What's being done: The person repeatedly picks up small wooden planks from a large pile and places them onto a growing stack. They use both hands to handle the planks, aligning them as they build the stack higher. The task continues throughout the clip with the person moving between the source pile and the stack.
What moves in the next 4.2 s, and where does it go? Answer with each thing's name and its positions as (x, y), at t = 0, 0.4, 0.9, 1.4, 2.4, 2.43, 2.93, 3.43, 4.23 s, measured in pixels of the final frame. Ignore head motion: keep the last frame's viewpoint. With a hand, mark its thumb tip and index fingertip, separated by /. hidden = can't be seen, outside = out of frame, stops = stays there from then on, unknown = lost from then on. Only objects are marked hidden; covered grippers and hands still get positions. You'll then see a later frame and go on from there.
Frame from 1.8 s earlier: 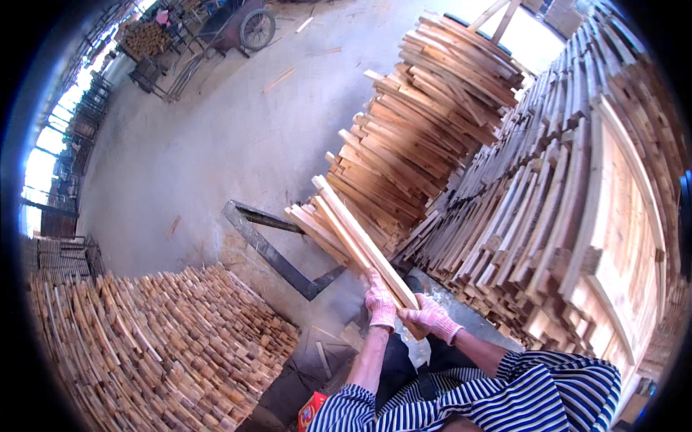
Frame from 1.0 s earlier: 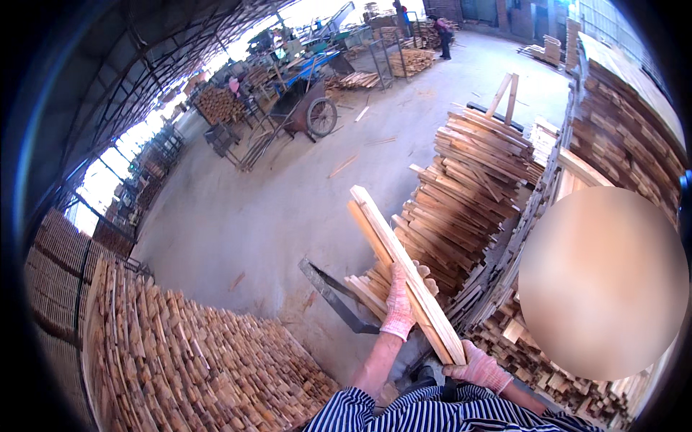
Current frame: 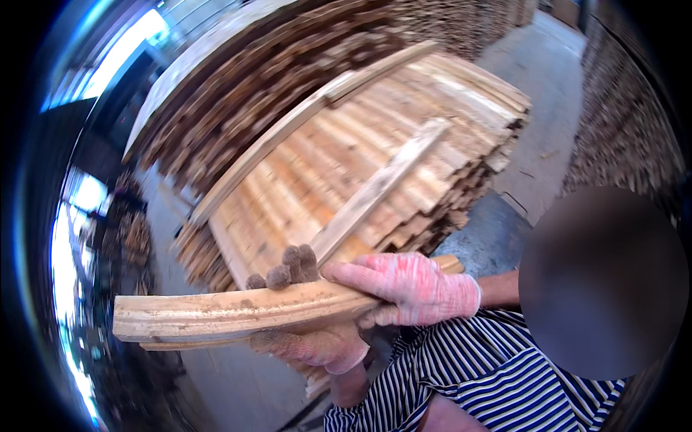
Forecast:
small bunch of wooden planks: (297, 306) (490, 141) (492, 115) (496, 105) (475, 120) (475, 120) (463, 131) (474, 127) (474, 127)
pale flat wooden plank: (376, 192) (369, 199) (363, 193) (355, 203) (344, 218) (345, 217) (349, 188) (365, 168) hidden
left hand: (262, 349)/(251, 275) (352, 253)/(333, 210) (330, 247)/(321, 211) (331, 241)/(321, 207) (329, 240)/(327, 218) (330, 239)/(328, 218) (341, 225)/(320, 204) (318, 407)/(304, 420) (335, 408)/(342, 413)
right hand: (372, 327)/(336, 265) (502, 153)/(477, 132) (480, 138)/(461, 121) (496, 125)/(479, 112) (503, 120)/(484, 105) (503, 121)/(484, 105) (502, 112)/(482, 89) (505, 206)/(508, 212) (203, 349)/(200, 328)

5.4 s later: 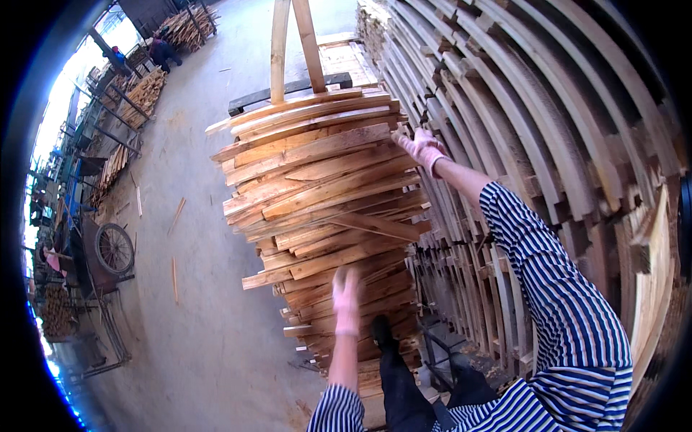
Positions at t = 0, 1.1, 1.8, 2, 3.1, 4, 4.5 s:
large bundle of wooden planks: (319, 184) (322, 200) (325, 282) (344, 308) (298, 340) (302, 401) (308, 316)
single reddish wooden plank: hidden hidden hidden hidden hidden (365, 239) (402, 237)
left hand: (350, 273)/(343, 266) (319, 227)/(337, 225) (310, 304)/(327, 297) (319, 326)/(343, 314) (317, 378)/(258, 350) (293, 416)/(279, 406) (307, 301)/(282, 293)
right hand: (392, 135)/(420, 130) (365, 196)/(385, 158) (367, 293)/(351, 291) (358, 338)/(370, 284) (350, 383)/(323, 338) outside (335, 316)/(322, 317)

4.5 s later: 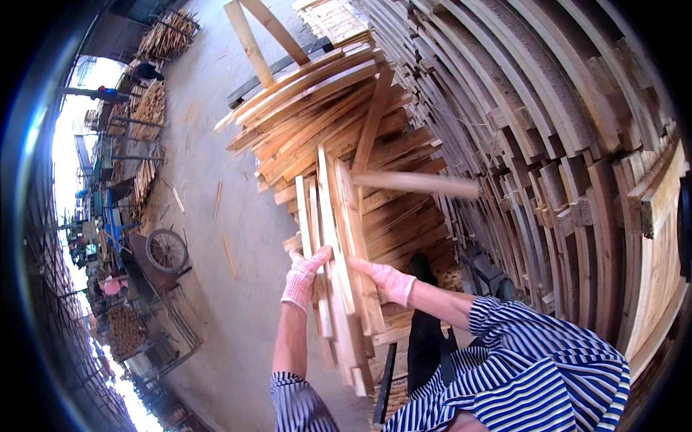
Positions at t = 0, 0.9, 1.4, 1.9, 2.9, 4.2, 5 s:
large bundle of wooden planks: (335, 265) (222, 228) hidden hidden hidden hidden (671, 183)
single reddish wooden plank: (405, 183) (375, 76) hidden hidden (646, 125) (646, 125) (618, 128)
left hand: (327, 253)/(311, 249) (248, 346)/(246, 294) unknown
right hand: (350, 262)/(345, 264) (330, 427)/(339, 304) unknown

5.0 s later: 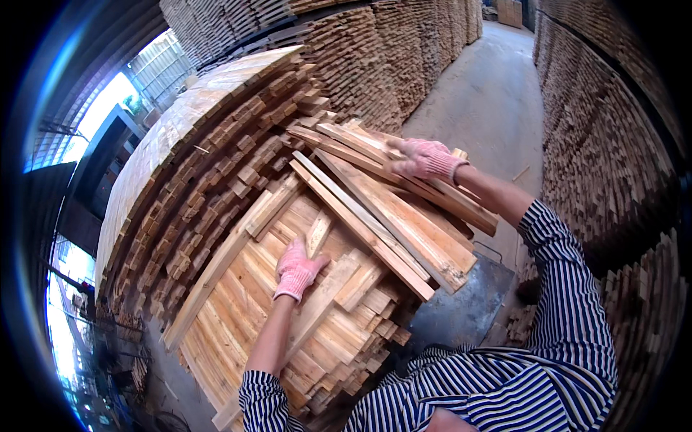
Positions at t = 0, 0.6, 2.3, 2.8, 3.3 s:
large bundle of wooden planks: (389, 211) (390, 197) (392, 208) (392, 199) (392, 199)
single reddish wooden plank: (316, 238) (287, 202) (350, 267) (362, 212) (186, 161)
left hand: (323, 251)/(300, 232) (267, 228)/(256, 213) (332, 219)/(341, 216) (315, 191)/(345, 192) (172, 220)/(181, 189)
right hand: (390, 170)/(393, 147) (389, 180)/(376, 149) (379, 208)/(377, 185) (377, 258)/(353, 211) (203, 181)/(168, 168)

